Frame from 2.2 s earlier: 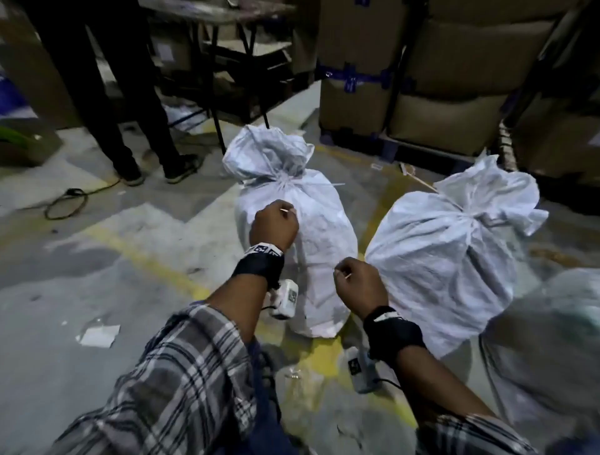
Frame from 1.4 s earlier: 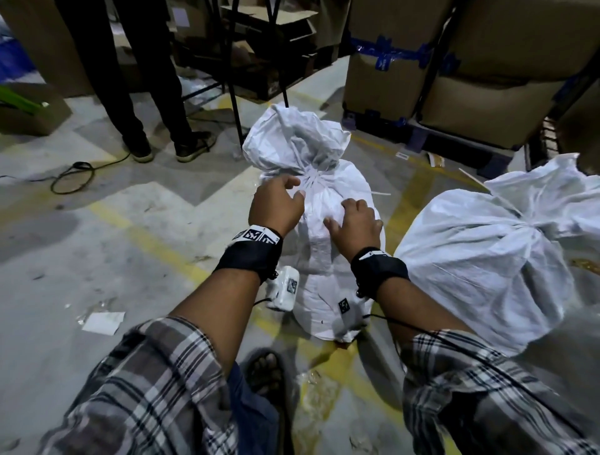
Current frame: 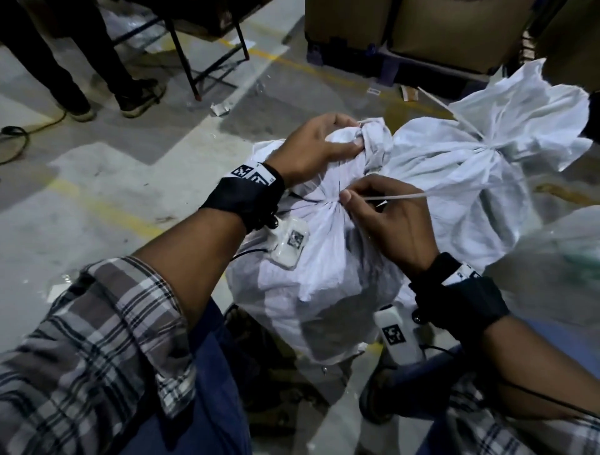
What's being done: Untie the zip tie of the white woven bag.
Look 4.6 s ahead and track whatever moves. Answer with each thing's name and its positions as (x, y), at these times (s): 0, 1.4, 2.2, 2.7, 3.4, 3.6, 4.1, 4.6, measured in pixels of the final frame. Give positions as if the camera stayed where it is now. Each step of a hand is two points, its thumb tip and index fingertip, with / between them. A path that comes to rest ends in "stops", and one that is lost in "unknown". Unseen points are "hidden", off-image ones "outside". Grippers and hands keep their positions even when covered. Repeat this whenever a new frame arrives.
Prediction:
white woven bag with blue print: (319, 249) (325, 251) (326, 262) (325, 258) (324, 259) stops
white zip tie: (361, 198) (372, 199) (376, 215) (373, 216) (369, 219) (369, 219) (359, 221) (355, 218)
left hand: (359, 147)/(355, 135) (333, 204)/(354, 195) (327, 205)/(345, 193) (333, 211)/(342, 194) (336, 213)/(344, 195) (335, 212)/(344, 195) (330, 213)/(337, 187) (326, 211)/(329, 183)
right hand: (346, 193)/(349, 200) (359, 192)/(358, 201) (370, 207)/(375, 219) (359, 209)/(365, 220) (356, 212)/(362, 222) (357, 211)/(361, 222) (347, 217)/(348, 200) (342, 222)/(342, 195)

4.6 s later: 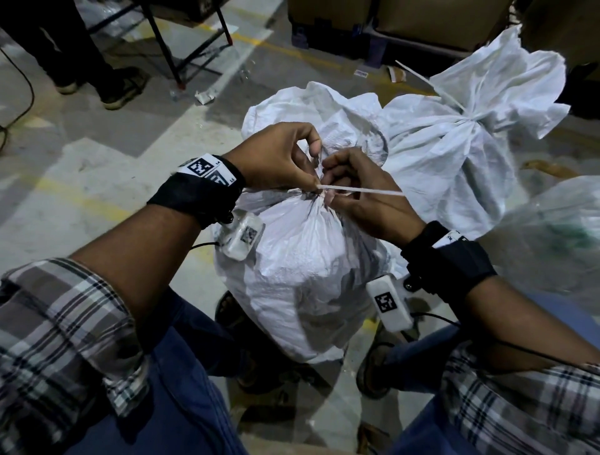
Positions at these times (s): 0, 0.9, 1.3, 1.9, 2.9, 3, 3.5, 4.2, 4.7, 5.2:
white woven bag with blue print: (307, 235) (307, 236) (308, 235) (307, 235) (307, 235) (308, 235) (307, 236) (307, 236) (307, 237) (313, 221)
white zip tie: (337, 188) (333, 179) (319, 186) (316, 186) (318, 193) (319, 193) (319, 193) (322, 195) (322, 197) (334, 152)
left hand: (312, 187)/(313, 158) (318, 188)/(312, 156) (323, 190)/(312, 154) (321, 191)/(308, 155) (320, 192)/(309, 158) (320, 193)/(309, 157) (318, 196)/(309, 161) (313, 193)/(309, 161) (310, 194)/(308, 161) (334, 151)/(324, 124)
right hand: (328, 197)/(327, 170) (325, 192)/(330, 194) (329, 190)/(336, 201) (327, 190)/(338, 205) (344, 195)/(349, 205) (335, 192)/(345, 204) (334, 196)/(344, 208) (326, 198)/(335, 208) (342, 201)/(348, 212) (327, 206)/(330, 198)

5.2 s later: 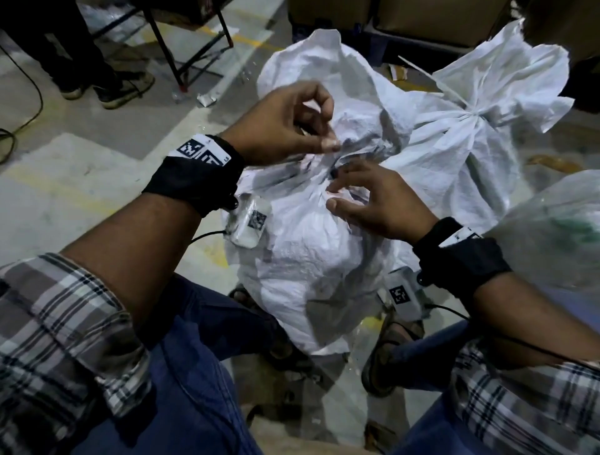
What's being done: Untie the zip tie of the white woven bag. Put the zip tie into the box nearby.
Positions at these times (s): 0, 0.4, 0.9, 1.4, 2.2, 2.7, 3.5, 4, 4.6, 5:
white zip tie: (336, 150) (392, 149) (420, 149) outside outside outside outside outside outside hidden
left hand: (336, 149)/(325, 123) (393, 145)/(379, 119) (412, 145)/(405, 155) (549, 198)/(540, 216) outside outside outside outside outside outside
right hand: (329, 204)/(332, 196) (336, 175)/(332, 171) (465, 125)/(447, 137) (581, 196)/(564, 192) outside outside outside outside outside outside

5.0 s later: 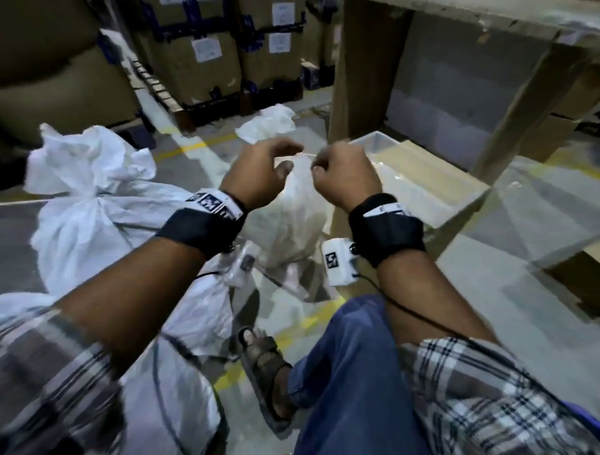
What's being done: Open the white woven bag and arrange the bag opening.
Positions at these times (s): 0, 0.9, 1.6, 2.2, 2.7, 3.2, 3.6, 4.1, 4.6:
white woven bag with blue print: (155, 385) (155, 385) outside (27, 399) outside outside outside outside outside
left hand: (289, 163)/(300, 148) outside outside outside outside outside outside outside outside
right hand: (321, 168)/(312, 171) outside outside/(21, 301) (107, 260)/(118, 261) outside outside outside outside (32, 278)/(30, 264)

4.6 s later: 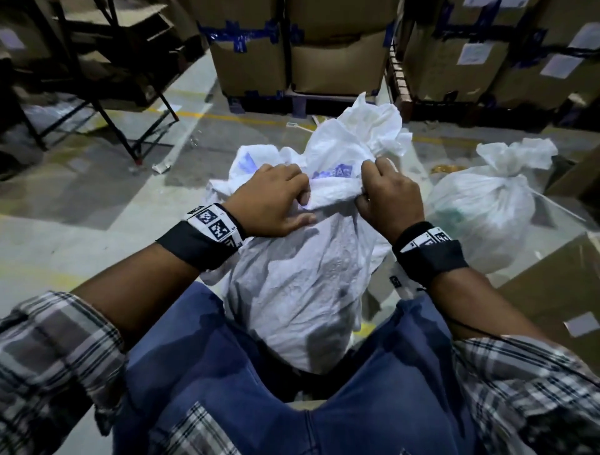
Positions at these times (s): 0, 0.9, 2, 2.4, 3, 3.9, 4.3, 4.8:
white woven bag with blue print: (300, 258) (299, 254) (293, 248) (295, 253) (300, 260) (288, 270) (288, 274) (290, 276)
left hand: (310, 210)/(301, 201) (283, 211)/(296, 210) (286, 220)/(292, 201) (291, 220)/(305, 207) (295, 252)/(295, 237) (312, 177)/(317, 161) (326, 179)/(329, 152) (319, 189)/(324, 165)
right hand: (368, 192)/(372, 184) (375, 188)/(367, 178) (373, 201)/(357, 194) (360, 189)/(355, 195) (366, 203)/(352, 194) (348, 202)/(356, 199) (348, 195)/(329, 196) (337, 186)/(344, 165)

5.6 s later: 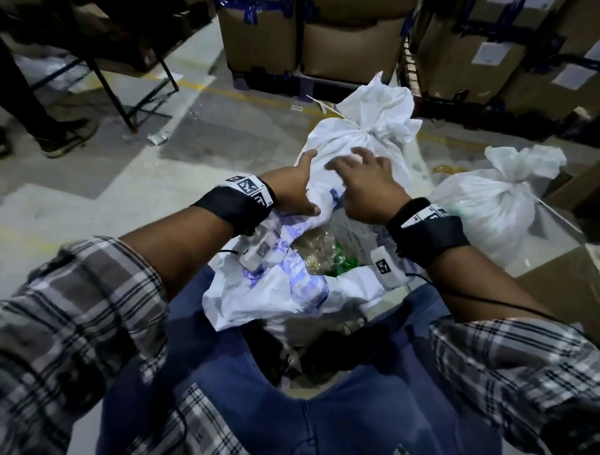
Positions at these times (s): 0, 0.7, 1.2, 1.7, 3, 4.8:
white woven bag with blue print: (300, 267) (318, 270) (309, 243) (307, 222) (299, 217) (304, 220)
left hand: (319, 212)/(312, 151) (327, 186)/(305, 149) (300, 157)/(293, 159) (258, 132)/(259, 135) (259, 145)/(228, 147) (219, 161)/(221, 162)
right hand: (345, 195)/(331, 166) (338, 176)/(340, 181) (294, 240)/(332, 237) (343, 223)/(349, 216) (338, 194)/(336, 172) (329, 229)/(343, 203)

